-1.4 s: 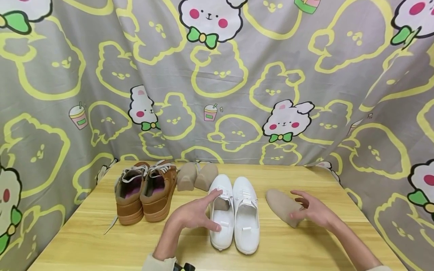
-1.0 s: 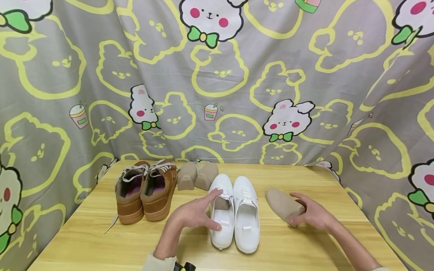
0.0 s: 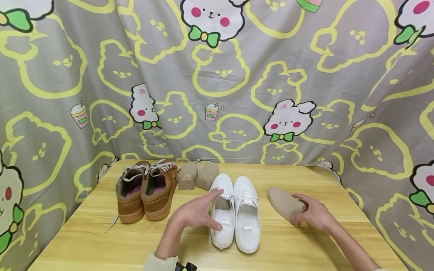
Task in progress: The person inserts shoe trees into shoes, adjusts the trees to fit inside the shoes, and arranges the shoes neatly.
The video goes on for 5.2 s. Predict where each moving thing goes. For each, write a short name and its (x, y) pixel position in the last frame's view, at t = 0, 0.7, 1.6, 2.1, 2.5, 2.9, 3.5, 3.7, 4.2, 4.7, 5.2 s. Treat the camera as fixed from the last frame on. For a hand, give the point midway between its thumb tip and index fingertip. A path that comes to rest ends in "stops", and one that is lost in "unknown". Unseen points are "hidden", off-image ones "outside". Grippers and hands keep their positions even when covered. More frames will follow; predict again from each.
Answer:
beige shoe tree: (286, 205) (286, 203) (282, 200) (279, 200) (278, 196) (274, 198) (270, 211) (268, 215) (262, 216) (261, 217) (256, 214)
left hand: (222, 209) (238, 209) (249, 215) unknown
right hand: (293, 208) (293, 206) (289, 204) (285, 202) (285, 199) (281, 200) (281, 211) (279, 216) (272, 215) (271, 216) (260, 217)

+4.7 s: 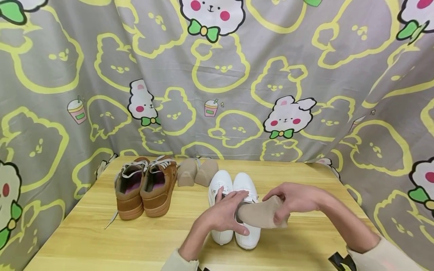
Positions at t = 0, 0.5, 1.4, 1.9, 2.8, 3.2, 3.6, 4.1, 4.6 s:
beige shoe tree: (261, 214) (256, 211) (247, 210) (248, 208) stops
right hand: (271, 213) (260, 214) (247, 218) (246, 212) (244, 199) (241, 204) (242, 204) stops

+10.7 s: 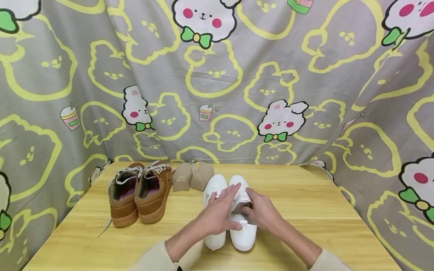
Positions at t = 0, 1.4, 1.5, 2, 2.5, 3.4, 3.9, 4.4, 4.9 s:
beige shoe tree: (242, 208) (241, 208) (241, 208) (252, 200) (284, 184) (302, 188) stops
white left sneaker: (214, 210) (217, 213) (217, 213) (227, 203) (260, 188) (279, 192) (278, 191) stops
white right sneaker: (241, 213) (241, 214) (241, 213) (252, 204) (284, 189) (301, 193) (301, 191) stops
left hand: (241, 206) (211, 205) (210, 205) (219, 197) (252, 181) (275, 185) (276, 183) (275, 186) (231, 179)
right hand: (243, 200) (252, 209) (253, 209) (265, 202) (297, 184) (313, 188) (313, 186) unknown

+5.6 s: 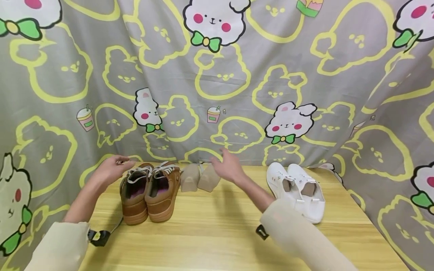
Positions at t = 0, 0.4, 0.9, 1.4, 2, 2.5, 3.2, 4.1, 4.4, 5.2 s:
brown left sneaker: (136, 194) (136, 194) (136, 194) (136, 195) (139, 183) (179, 164) (228, 170) (238, 206) (237, 207) (230, 206)
brown right sneaker: (163, 193) (163, 193) (162, 193) (162, 193) (168, 183) (208, 165) (258, 174) (264, 210) (264, 211) (256, 208)
left hand: (131, 160) (127, 177) (129, 184) (127, 191) (129, 176) (168, 157) (217, 165) (229, 197) (229, 199) (222, 199)
right hand: (215, 153) (177, 173) (169, 184) (169, 187) (176, 180) (219, 166) (271, 177) (277, 210) (276, 211) (267, 206)

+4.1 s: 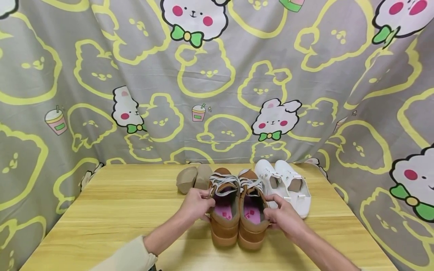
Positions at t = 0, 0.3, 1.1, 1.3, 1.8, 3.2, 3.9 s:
brown left sneaker: (224, 208) (224, 209) (217, 207) (216, 207) (215, 207) stops
brown right sneaker: (252, 210) (251, 211) (243, 208) (242, 208) (242, 207) (251, 209) (251, 209)
left hand: (215, 199) (215, 200) (209, 201) (208, 200) (207, 199) (202, 198) (200, 194)
right hand: (264, 209) (263, 211) (254, 206) (253, 205) (254, 203) (265, 206) (267, 200)

